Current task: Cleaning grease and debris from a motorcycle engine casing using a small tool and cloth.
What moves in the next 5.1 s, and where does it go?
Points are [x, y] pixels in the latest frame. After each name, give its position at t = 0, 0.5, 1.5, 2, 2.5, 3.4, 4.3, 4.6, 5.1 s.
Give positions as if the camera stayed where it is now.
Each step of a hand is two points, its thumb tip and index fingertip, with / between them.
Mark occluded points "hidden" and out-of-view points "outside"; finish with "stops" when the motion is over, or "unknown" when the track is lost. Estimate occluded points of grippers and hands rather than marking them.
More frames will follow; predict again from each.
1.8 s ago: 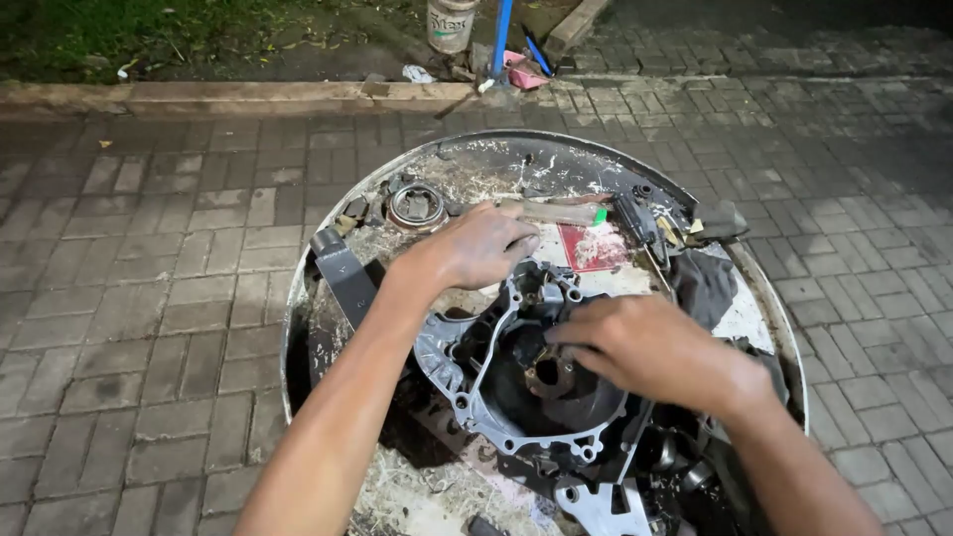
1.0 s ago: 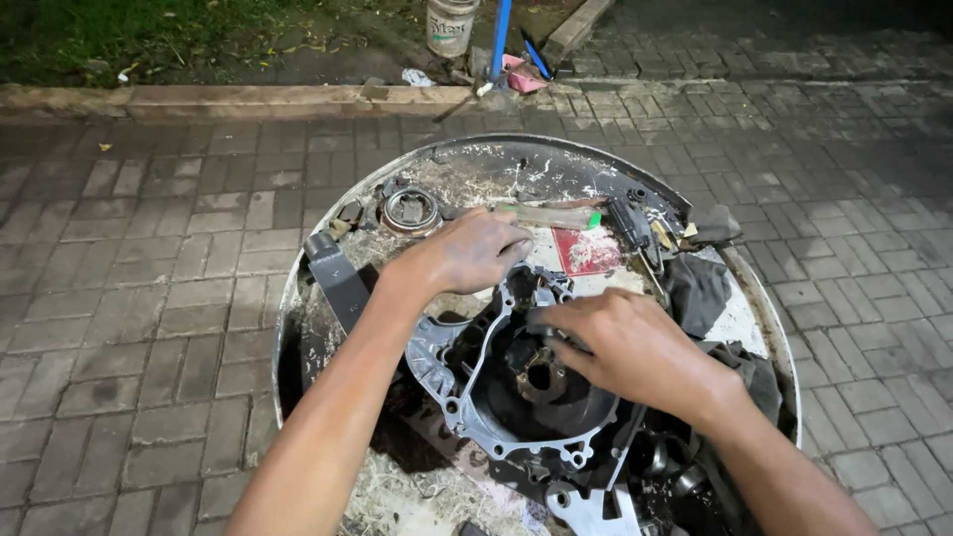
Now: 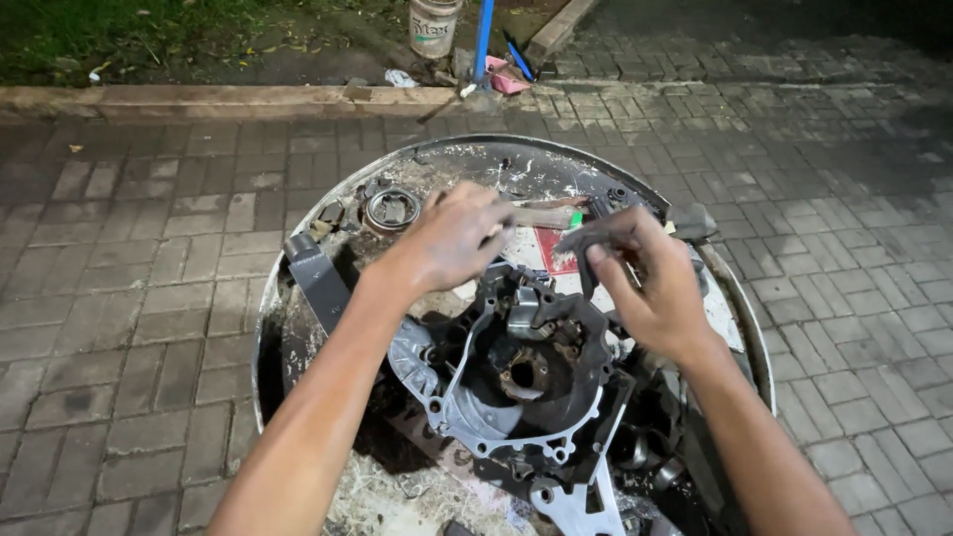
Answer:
small dark gray piece of abrasive cloth: [575, 246] [574, 263] [556, 252] [568, 247] [569, 247] [567, 253] [515, 271] [514, 270] [509, 276]
left hand: [512, 237]/[519, 216] [570, 273]/[557, 267] [567, 241]/[550, 261] [560, 235]/[557, 248] [571, 239]/[572, 249] [564, 243]/[564, 247] [521, 232]/[520, 239] stops
right hand: [593, 251]/[580, 240] [566, 272]/[564, 249] [577, 249]/[566, 249] [593, 238]/[580, 228] [579, 242]/[580, 226] [568, 249]/[570, 224] [532, 335]/[531, 322] [536, 332]/[535, 317] [530, 316]/[522, 316]

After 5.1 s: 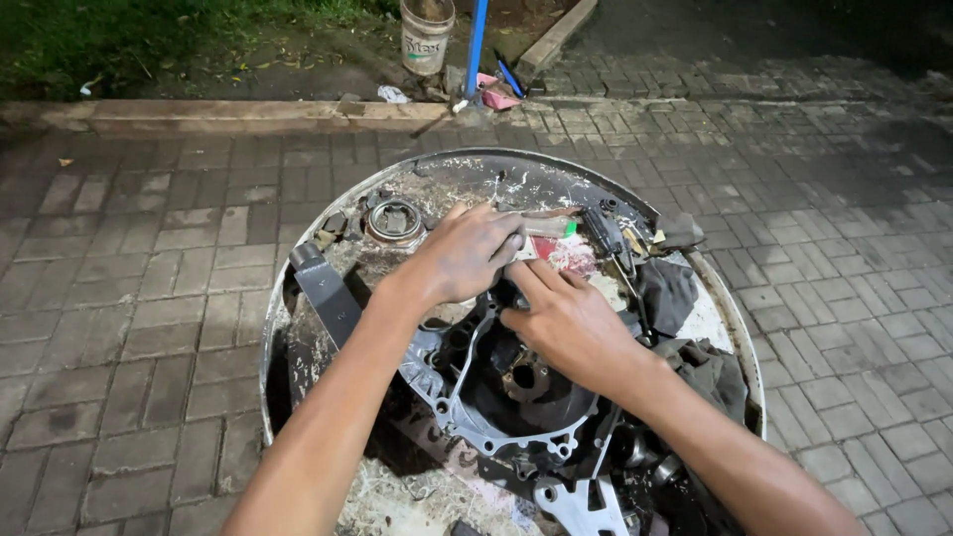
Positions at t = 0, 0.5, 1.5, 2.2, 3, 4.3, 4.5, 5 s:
small dark gray piece of abrasive cloth: [506, 281] [514, 292] [521, 331] [519, 338] [518, 332] [505, 288] [503, 287] [501, 273]
left hand: [517, 243]/[519, 245] [509, 254]/[521, 239] [509, 249]/[524, 226] [508, 251]/[525, 226] [521, 258]/[534, 238] [511, 254]/[522, 239] [511, 253]/[526, 238] [505, 252]/[510, 247]
right hand: [527, 320]/[519, 320] [531, 338]/[523, 322] [546, 343]/[547, 348] [568, 359]/[548, 359] [543, 349]/[537, 346] [533, 338]/[511, 288] [530, 328]/[507, 290] [523, 329]/[495, 280]

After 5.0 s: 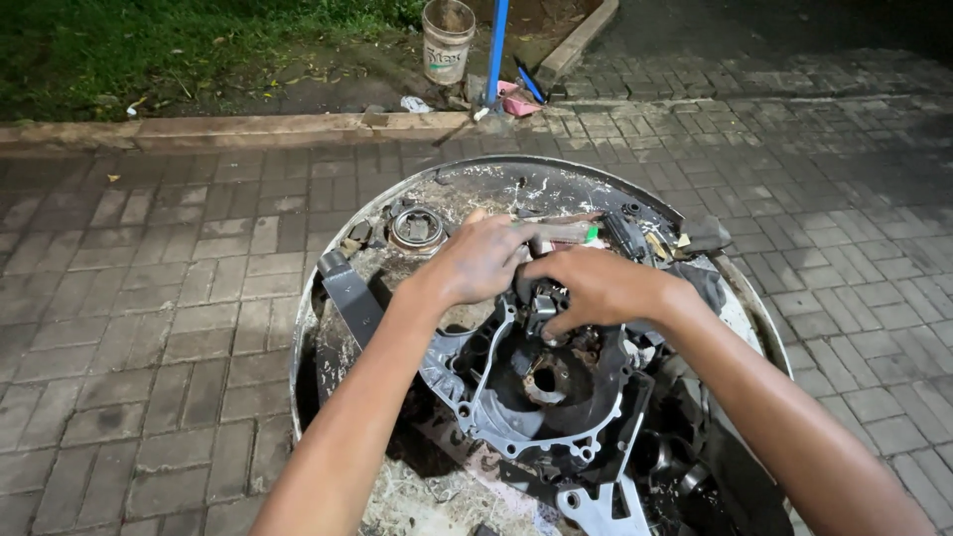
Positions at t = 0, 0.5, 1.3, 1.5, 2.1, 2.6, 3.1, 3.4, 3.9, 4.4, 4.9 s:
left hand: [526, 259]/[532, 253] [530, 258]/[533, 253] [532, 257]/[534, 254] [530, 256]/[530, 258] [533, 267]/[533, 269] [529, 262]/[546, 253] [530, 260]/[554, 241] [525, 260]/[550, 237] stops
right hand: [545, 335]/[517, 287] [544, 348]/[518, 285] [558, 341]/[546, 338] [558, 339]/[540, 337] [553, 332]/[527, 287] [555, 338]/[540, 273] [550, 339]/[526, 288] stops

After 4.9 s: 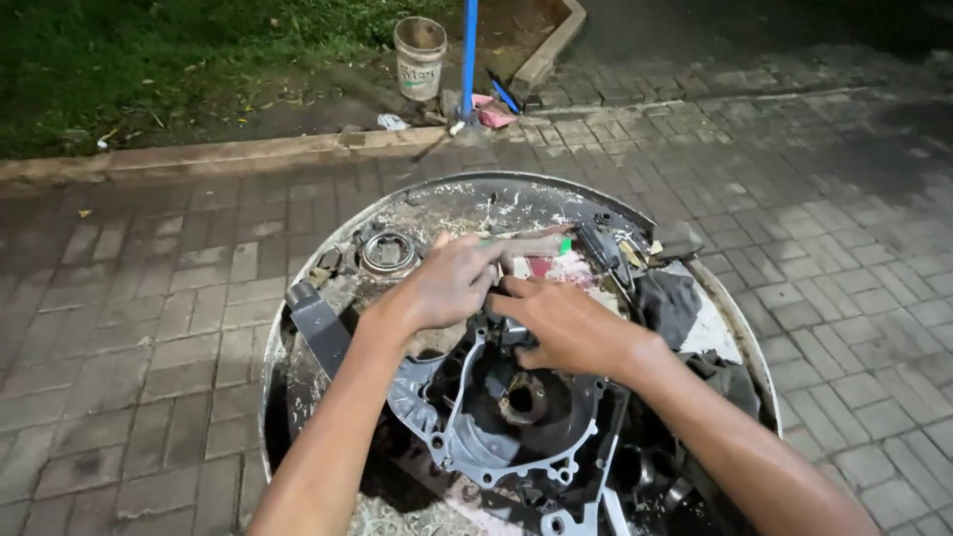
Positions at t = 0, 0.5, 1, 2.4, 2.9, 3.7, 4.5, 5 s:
left hand: [493, 278]/[518, 252] [496, 279]/[521, 260] [498, 287]/[524, 276] [490, 279]/[521, 266] [485, 280]/[503, 280] [490, 280]/[498, 283] [494, 286]/[500, 289] [490, 282]/[502, 278]

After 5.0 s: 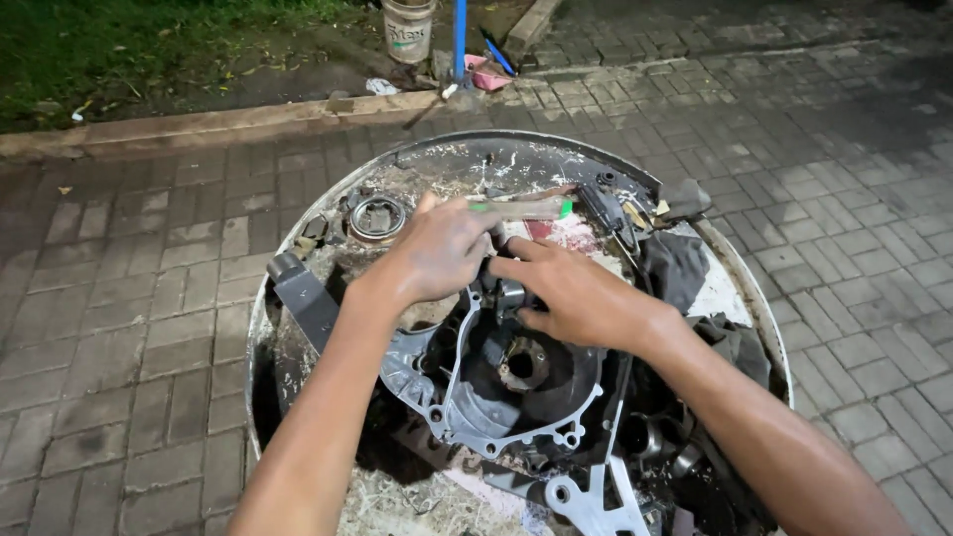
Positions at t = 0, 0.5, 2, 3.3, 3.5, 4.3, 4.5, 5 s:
small dark gray piece of abrasive cloth: [488, 272] [507, 286] [531, 330] [538, 329] [533, 327] [523, 251] stops
left hand: [486, 241]/[500, 237] [492, 240]/[504, 233] [536, 277]/[523, 276] [539, 273]/[528, 266] [539, 271]/[527, 265] [546, 269]/[524, 265] stops
right hand: [530, 319]/[497, 279] [523, 303]/[512, 295] [550, 355]/[525, 332] [576, 341]/[550, 327] [565, 364]/[543, 326] [539, 329]/[527, 265] [530, 331]/[529, 275] [526, 333]/[523, 272]

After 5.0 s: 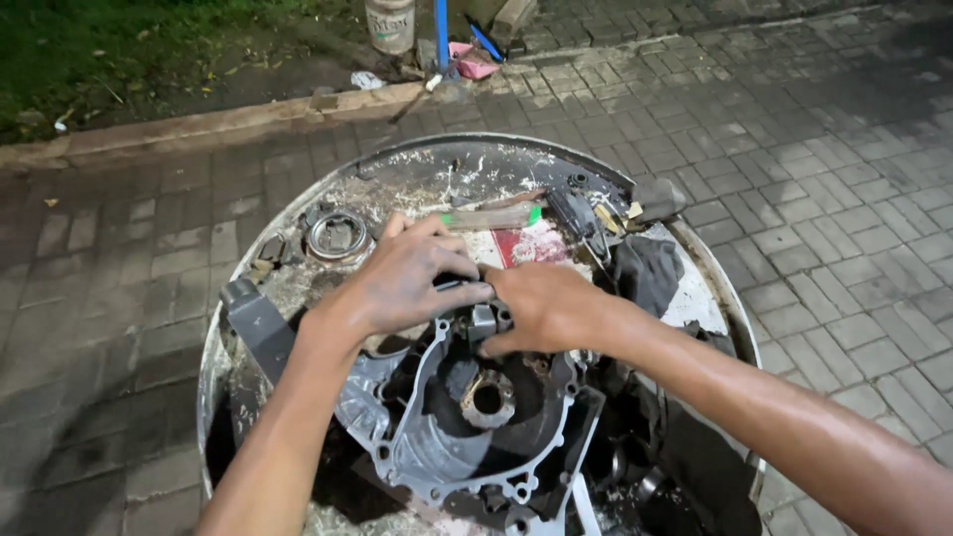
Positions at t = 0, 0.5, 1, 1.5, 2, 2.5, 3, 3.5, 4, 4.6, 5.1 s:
left hand: [497, 299]/[483, 286] [484, 296]/[472, 290] [484, 305]/[473, 293] [482, 300]/[468, 293] [482, 300]/[469, 288] [482, 299]/[480, 288] [479, 304]/[475, 293] stops

